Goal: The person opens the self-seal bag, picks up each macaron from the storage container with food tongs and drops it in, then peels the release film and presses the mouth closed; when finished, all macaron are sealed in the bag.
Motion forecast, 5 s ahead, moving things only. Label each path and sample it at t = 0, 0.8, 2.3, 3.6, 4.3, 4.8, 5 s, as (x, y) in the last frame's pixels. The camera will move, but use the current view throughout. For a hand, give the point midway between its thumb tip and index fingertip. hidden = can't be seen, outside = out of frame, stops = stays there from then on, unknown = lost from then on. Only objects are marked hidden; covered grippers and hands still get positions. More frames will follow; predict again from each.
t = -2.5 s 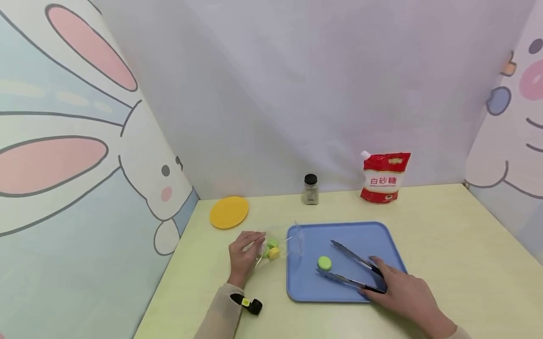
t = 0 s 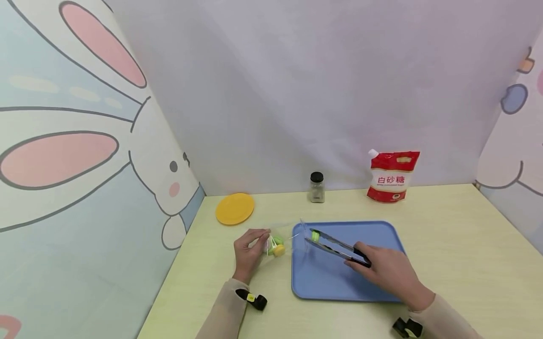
metal tongs with black handles: (339, 249) (316, 244) (311, 252) (430, 238) stops
green macaron: (315, 236) (294, 237) (287, 260) hidden hidden hidden hidden
left hand: (267, 237) (268, 237) (272, 236) (298, 234) (287, 230) (284, 230) (283, 227)
right hand: (357, 268) (333, 261) (326, 265) (436, 241) (437, 240) (437, 239) (431, 238)

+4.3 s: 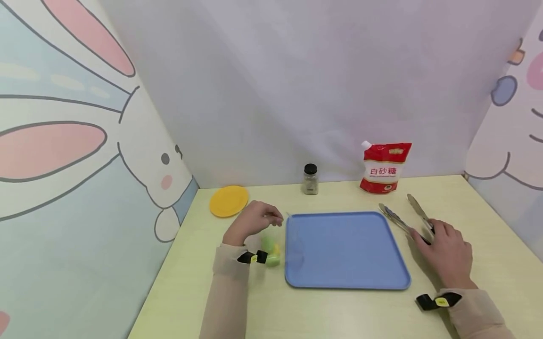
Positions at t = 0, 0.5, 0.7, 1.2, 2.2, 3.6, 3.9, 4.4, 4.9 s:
clear self-seal bag of macarons: (277, 243) (280, 239) (282, 235) (288, 237) (289, 233) (315, 223) (314, 227) (312, 228) (317, 220)
left hand: (281, 223) (277, 222) (276, 220) (281, 218) (281, 213) (296, 204) (300, 209) (299, 210) (289, 201)
right hand: (427, 230) (426, 229) (421, 228) (340, 250) (313, 234) (337, 196) (336, 194) (336, 209) (350, 206)

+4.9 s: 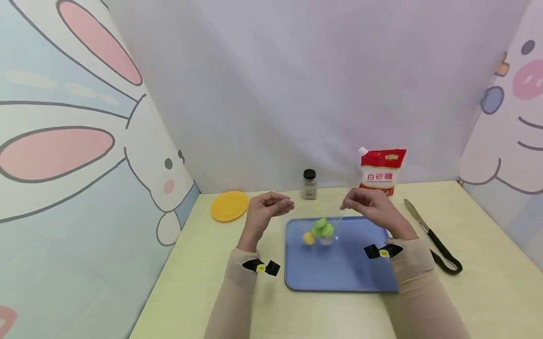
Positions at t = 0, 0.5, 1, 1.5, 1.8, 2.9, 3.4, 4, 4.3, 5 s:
clear self-seal bag of macarons: (316, 221) (316, 224) (310, 232) (310, 232) (311, 232) (312, 232) (313, 231) (314, 229) stops
thin release film strip: hidden hidden hidden hidden hidden hidden hidden (310, 198) (315, 195) (338, 191)
left hand: (289, 203) (296, 207) (299, 211) (302, 214) (303, 216) (302, 221) (304, 215) (301, 212) stops
right hand: (348, 208) (348, 207) (293, 207) (293, 210) (296, 211) (298, 216) (303, 204) (316, 193) (323, 191) (355, 187)

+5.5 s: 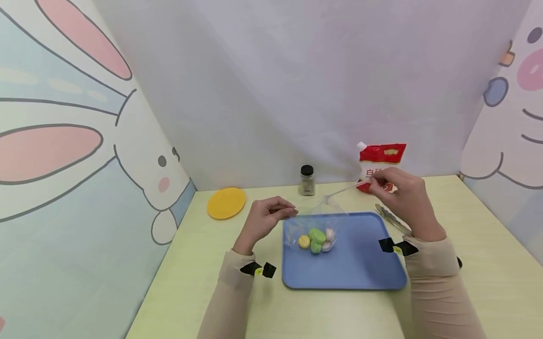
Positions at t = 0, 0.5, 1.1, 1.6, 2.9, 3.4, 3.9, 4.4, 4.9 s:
thin release film strip: (349, 188) (360, 185) (374, 184) (385, 186) (372, 214) hidden hidden hidden hidden
right hand: (375, 183) (390, 178) (414, 175) (431, 176) (375, 208) (374, 188) (338, 211) stops

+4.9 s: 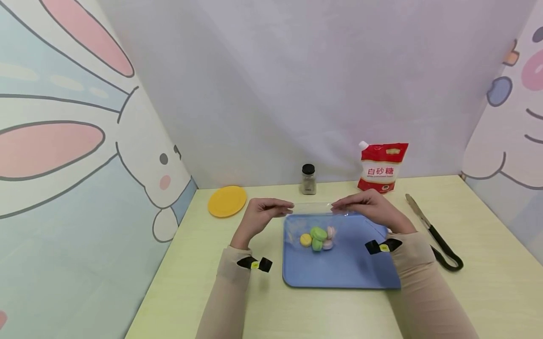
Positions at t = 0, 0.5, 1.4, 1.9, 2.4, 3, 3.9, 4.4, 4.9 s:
clear self-seal bag of macarons: (315, 227) (315, 227) (314, 232) (314, 235) (315, 232) (315, 230) (314, 231) (280, 248) (259, 254)
left hand: (288, 209) (291, 212) (304, 220) (307, 225) (296, 219) (291, 217) (283, 220) (243, 237) (230, 231)
right hand: (342, 208) (343, 206) (323, 227) (318, 230) (335, 222) (343, 216) (348, 216) (319, 234) (283, 227)

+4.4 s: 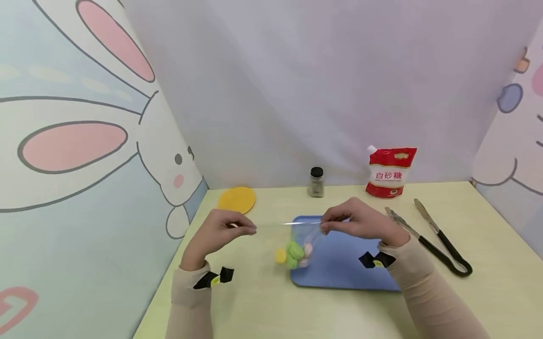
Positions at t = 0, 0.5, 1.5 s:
clear self-seal bag of macarons: (288, 245) (267, 252) (267, 241)
left hand: (253, 233) (240, 229) (244, 218)
right hand: (326, 233) (291, 226) (289, 218)

